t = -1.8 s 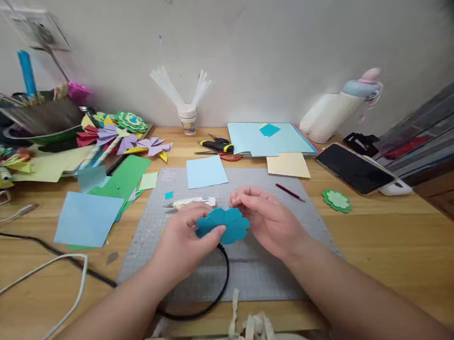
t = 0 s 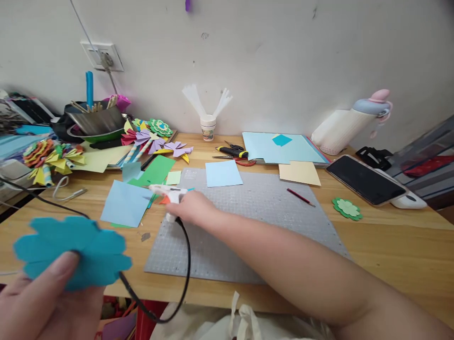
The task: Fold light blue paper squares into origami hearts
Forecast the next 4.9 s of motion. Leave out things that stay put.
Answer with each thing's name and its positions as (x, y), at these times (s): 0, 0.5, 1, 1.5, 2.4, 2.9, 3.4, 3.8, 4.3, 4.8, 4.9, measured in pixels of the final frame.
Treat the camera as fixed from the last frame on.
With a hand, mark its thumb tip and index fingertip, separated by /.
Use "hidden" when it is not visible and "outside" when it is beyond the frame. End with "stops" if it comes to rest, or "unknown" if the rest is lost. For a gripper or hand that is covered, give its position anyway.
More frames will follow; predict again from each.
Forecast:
teal-blue paper flower: hidden (228, 260) (206, 211) (266, 206) (263, 211) (278, 226) (268, 209) (270, 209) (271, 210) (271, 215) (271, 215)
white hot glue gun: (170, 196) (157, 185) stops
right hand: (167, 208)/(179, 214) (220, 193)/(217, 196) (271, 191)/(271, 204) (272, 206)/(270, 210) (268, 217)/(271, 220) (276, 206)/(269, 217) (271, 208)/(264, 209) (269, 209)/(269, 216) (269, 209)/(269, 219) (269, 211)/(268, 216) (268, 213)/(269, 219)

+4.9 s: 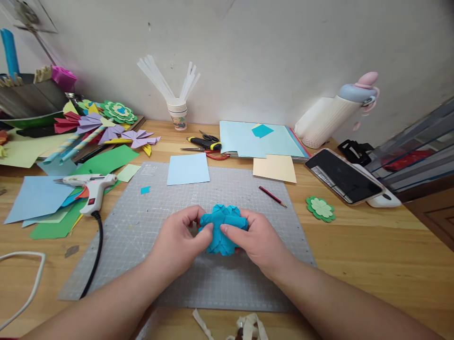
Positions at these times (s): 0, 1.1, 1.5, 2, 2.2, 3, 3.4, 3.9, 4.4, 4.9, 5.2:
teal-blue paper flower: (223, 228) (224, 228) (223, 232) (231, 217) (228, 220) (222, 226) (224, 226) (225, 225) (237, 207) (239, 205) (240, 204)
left hand: (214, 228)/(206, 235) (211, 212)/(207, 222) (209, 216)/(207, 219) (192, 201)/(193, 215) (209, 208)/(208, 218) (223, 223)/(221, 230) (225, 223)/(223, 229) (218, 227)/(221, 230) (214, 222)/(213, 229) (208, 211)/(214, 218) (194, 202)/(193, 220)
right hand: (218, 226)/(222, 231) (219, 226)/(220, 232) (218, 232)/(222, 239) (228, 212)/(227, 218) (225, 216)/(227, 224) (221, 226)/(225, 235) (223, 223)/(230, 235) (224, 223)/(230, 235) (235, 203)/(233, 208) (238, 200)/(236, 207) (239, 199)/(237, 207)

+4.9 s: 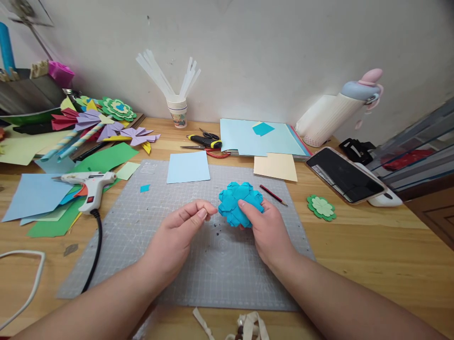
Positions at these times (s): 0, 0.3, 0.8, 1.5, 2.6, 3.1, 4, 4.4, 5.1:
teal-blue paper flower: (240, 204) (241, 203) (241, 202) (225, 215) (228, 208) (218, 224) (218, 234) stops
left hand: (208, 210)/(214, 217) (194, 201)/(193, 218) (209, 234)/(209, 229) unknown
right hand: (239, 199)/(236, 205) (240, 198)/(237, 205) (239, 197)/(237, 203) (226, 214)/(223, 218) (229, 206)/(229, 208) (219, 221)/(220, 227) (219, 226)/(224, 226) (228, 218)/(230, 214) (227, 217)/(224, 221)

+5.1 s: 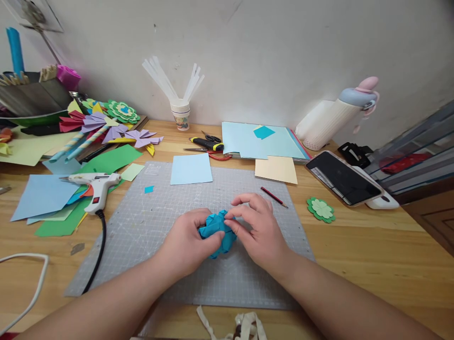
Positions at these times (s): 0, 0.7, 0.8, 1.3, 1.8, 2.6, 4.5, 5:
teal-blue paper flower: (219, 233) (220, 234) (220, 234) (218, 235) (220, 233) (217, 225) (217, 231) (213, 214)
left hand: (221, 234)/(211, 241) (227, 233)/(224, 237) (227, 233)/(224, 236) (222, 237)/(212, 240) (228, 233)/(224, 236) (217, 228)/(209, 237) (227, 228)/(225, 228) (217, 212)/(221, 215)
right hand: (230, 218)/(228, 221) (242, 208)/(241, 216) (237, 212)/(237, 217) (229, 219)/(227, 224) (243, 209)/(240, 216) (235, 217)/(233, 223) unknown

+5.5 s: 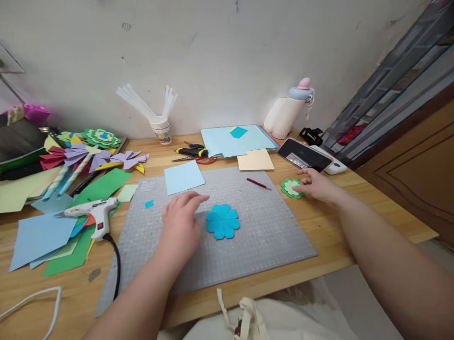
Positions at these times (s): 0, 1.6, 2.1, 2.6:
white hot glue gun: (98, 212) (100, 214) (66, 210) hidden
green paper flower with pale center: (292, 188) (226, 199) (227, 200) (229, 194)
left hand: (191, 221)/(209, 200) (107, 210)/(92, 214) (92, 218)/(69, 215) unknown
right hand: (295, 169)/(298, 164) (226, 190)/(226, 182) (226, 191)/(225, 183) (228, 188)/(228, 180)

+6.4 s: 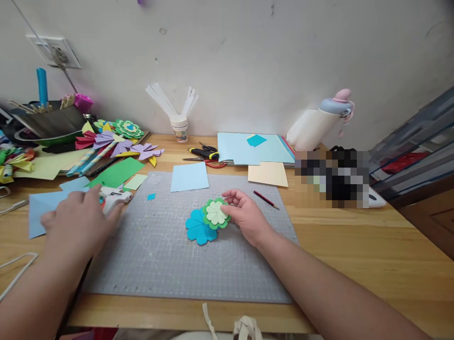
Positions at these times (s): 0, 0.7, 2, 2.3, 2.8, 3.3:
teal-blue paper flower: (201, 227) (199, 231) (192, 237) (191, 237) (194, 238) (197, 238)
green paper flower with pale center: (216, 213) (217, 231) (207, 237) (206, 233) stops
left hand: (126, 200)/(108, 189) (198, 214)/(197, 208) (206, 213)/(201, 216) (203, 211)/(203, 212) stops
right hand: (220, 207)/(223, 197) (224, 222)/(216, 204) (211, 227)/(212, 211) (211, 219)/(215, 210) (209, 219)/(214, 210) (213, 223)/(212, 212)

